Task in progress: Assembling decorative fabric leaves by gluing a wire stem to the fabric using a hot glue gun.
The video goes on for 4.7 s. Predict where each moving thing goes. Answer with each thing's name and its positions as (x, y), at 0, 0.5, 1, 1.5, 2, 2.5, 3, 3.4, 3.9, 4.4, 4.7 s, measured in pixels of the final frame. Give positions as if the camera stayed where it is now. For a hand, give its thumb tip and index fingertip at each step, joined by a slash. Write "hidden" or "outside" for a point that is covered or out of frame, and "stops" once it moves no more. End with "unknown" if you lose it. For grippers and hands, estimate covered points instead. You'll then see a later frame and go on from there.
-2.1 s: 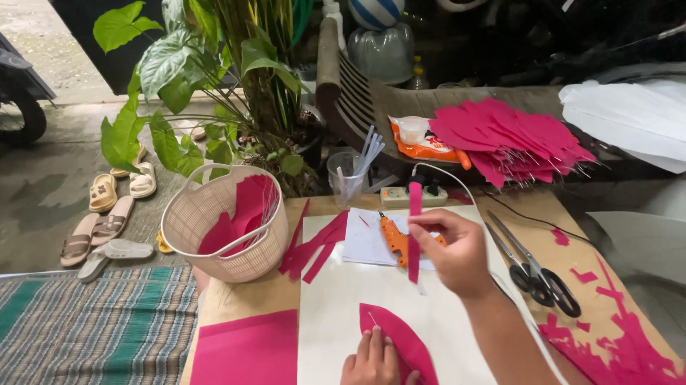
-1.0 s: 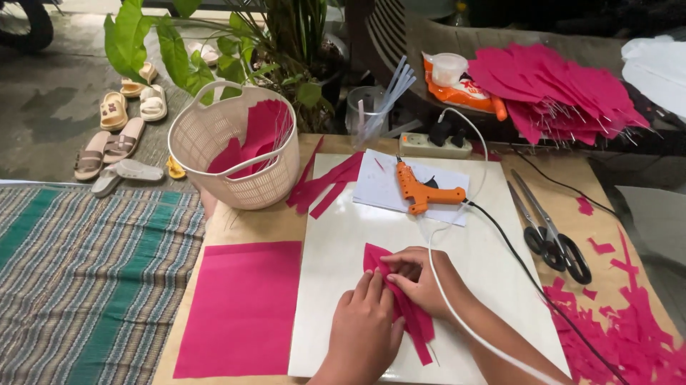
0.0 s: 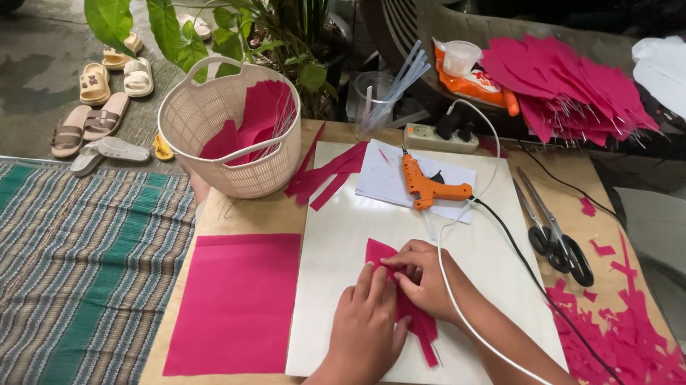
pink fabric leaf: (405, 292) (406, 296) (389, 280) (400, 294) (403, 292) stops
narrow pink fabric strip: (411, 313) (411, 313) (417, 329) (414, 308) (415, 311) (406, 308) (409, 310) (410, 313) (409, 313) (410, 319) (410, 312)
left hand: (406, 319)/(390, 281) (406, 319)/(391, 280) (398, 318)/(394, 290) (403, 319)/(391, 298) (404, 317)/(391, 299) (403, 319)/(390, 293) (402, 319)/(389, 288) (402, 321)/(400, 277) (402, 319)/(396, 289) stops
right hand: (403, 278)/(387, 268) (404, 279)/(382, 257) (392, 286)/(388, 275) (413, 284)/(380, 252) (409, 285)/(383, 250) (434, 339)/(433, 317) (438, 352)/(436, 327) (438, 353)/(435, 325) (437, 356)/(435, 323) (439, 349)/(444, 340) (444, 348)/(440, 347)

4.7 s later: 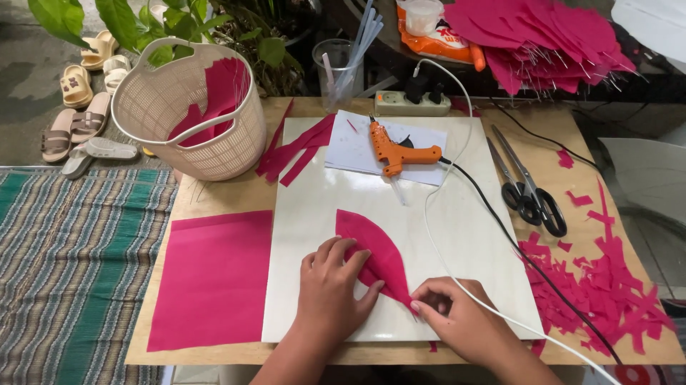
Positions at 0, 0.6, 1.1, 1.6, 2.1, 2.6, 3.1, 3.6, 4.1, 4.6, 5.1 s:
pink fabric leaf: (376, 255) (376, 253) (376, 254) (377, 255) (377, 255) (378, 254) (377, 254) (378, 256) (387, 255) (391, 260) (398, 259)
narrow pink fabric strip: (384, 276) (382, 275) (378, 271) (381, 272) (382, 273) (382, 274) (380, 276) (383, 273) (393, 266) (365, 251) (369, 264)
orange hot glue gun: (397, 152) (397, 152) (397, 152) (397, 152) (397, 152) (397, 152) (397, 152) (397, 152) (401, 152) (394, 156) (398, 167)
left hand: (377, 283)/(366, 255) (377, 284)/(366, 246) (368, 268)/(358, 233) (359, 251)/(350, 234) (375, 259)/(349, 236) (380, 264)/(351, 234) (382, 266)/(351, 233) (381, 264)/(349, 240) (363, 257)/(357, 233) (371, 261)/(378, 250) (362, 244)/(367, 241)
right hand: (417, 307)/(415, 307) (414, 318)/(408, 296) (414, 319)/(408, 309) (414, 320)/(411, 312) (415, 322)/(415, 315) (411, 316)/(404, 293) (398, 314)/(399, 299) (455, 269)/(454, 219) (436, 172)/(427, 139) (417, 174)/(415, 137) (421, 179)/(419, 140)

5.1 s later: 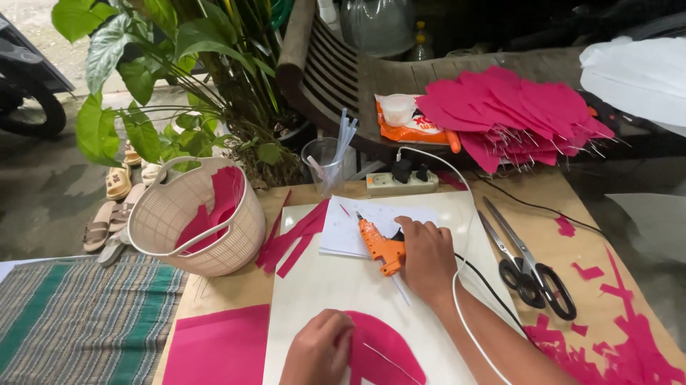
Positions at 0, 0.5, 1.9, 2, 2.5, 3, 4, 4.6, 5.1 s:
pink fabric leaf: (384, 351) (368, 345) (340, 308) (342, 304) (349, 302) stops
narrow pink fabric strip: (354, 358) (328, 325) (298, 241) stops
orange hot glue gun: (383, 246) (392, 239) (383, 263) (382, 265) (367, 275) (362, 273) (361, 274) (361, 280) (365, 274)
thin metal wire stem: (393, 365) (375, 354) (345, 316) (350, 314) (357, 311) stops
left hand: (346, 335)/(350, 332) (317, 316)/(316, 310) (314, 283)/(311, 274) (324, 288)/(313, 270) (338, 293)/(315, 265) (344, 298)/(315, 269) (347, 301)/(314, 270) stops
right hand: (407, 257)/(399, 220) (404, 258)/(410, 219) (389, 281)/(382, 265) (387, 281)/(382, 268) (373, 288)/(374, 282) (369, 287)/(376, 285) (367, 285)/(378, 284) (366, 290)/(383, 289) (371, 286)/(385, 285)

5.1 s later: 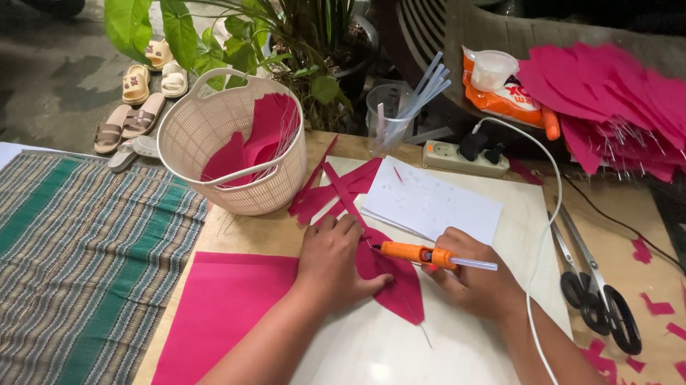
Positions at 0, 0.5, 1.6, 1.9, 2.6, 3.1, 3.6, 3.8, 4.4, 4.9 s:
orange hot glue gun: (416, 253) (420, 255) (424, 258) (427, 258) (425, 265) (432, 261) (432, 263) (429, 265) (433, 263) (428, 274)
right hand: (421, 268)/(436, 271) (428, 270)/(442, 271) (430, 271)/(446, 275) (432, 270)/(444, 273) (431, 276)/(444, 279) (441, 274)/(455, 278) (443, 275)/(454, 279) (441, 276)/(453, 281) (449, 277)/(455, 278) (442, 285)/(455, 276)

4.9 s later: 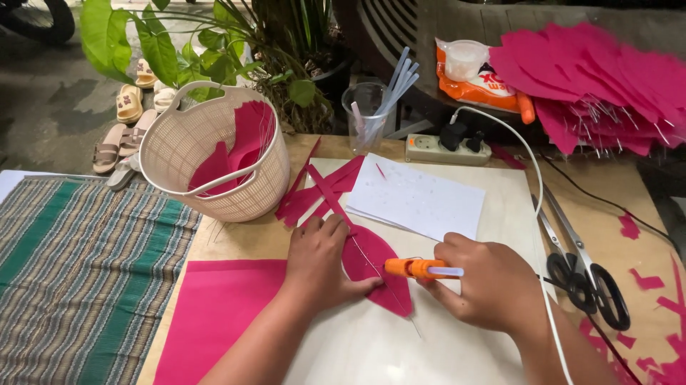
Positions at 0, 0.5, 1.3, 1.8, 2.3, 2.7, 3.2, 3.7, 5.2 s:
pink fabric leaf: (377, 271) (378, 272) (375, 275) (380, 268) (396, 285) (408, 293) (407, 284) (404, 274) (406, 268)
narrow pink fabric strip: (328, 195) (328, 197) (319, 203) (335, 203) (365, 227) (391, 230) (390, 239) (390, 240) (407, 273)
orange hot glue gun: (415, 268) (442, 207) (440, 214) (443, 213) (449, 214) stops
thin metal wire stem: (385, 283) (386, 285) (386, 287) (389, 280) (408, 297) (421, 304) (418, 298) (417, 290) (432, 306)
left hand: (381, 281)/(345, 231) (384, 285)/(348, 236) (354, 244)/(344, 219) (362, 262)/(362, 217) (380, 308)/(389, 248) (384, 320)/(398, 256) (378, 274)/(375, 238) (390, 287)/(371, 235) (413, 291)/(375, 229)
right hand: (429, 279)/(442, 268) (464, 239)/(462, 188) (469, 236)/(462, 195) (454, 237)/(445, 205) (407, 252)/(393, 212) (398, 249)/(396, 211) (402, 261)/(408, 204) (406, 264)/(406, 219) (430, 280)/(418, 270)

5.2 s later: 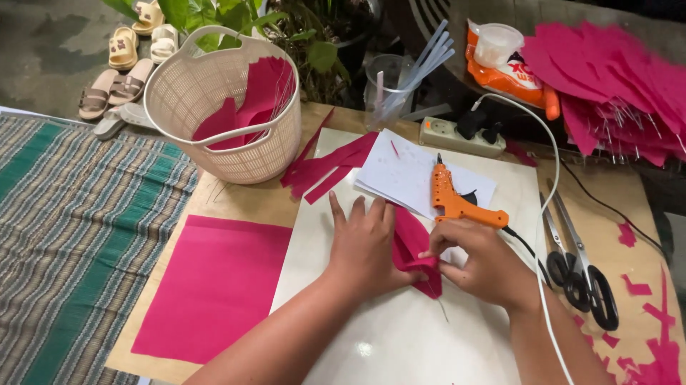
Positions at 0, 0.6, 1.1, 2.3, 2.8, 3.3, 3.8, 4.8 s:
narrow pink fabric strip: (416, 257) (413, 263) (412, 262) (417, 269) stops
left hand: (419, 275)/(387, 211) (419, 275)/(389, 210) (419, 273)/(389, 211) (424, 288)/(384, 209) (420, 269)/(388, 210) stops
right hand: (438, 266)/(428, 255) (436, 277)/(422, 261) (436, 280)/(416, 259) (449, 290)/(422, 279) (464, 282)/(428, 245) (459, 276)/(422, 251) (454, 277)/(418, 246) (441, 260)/(420, 261)

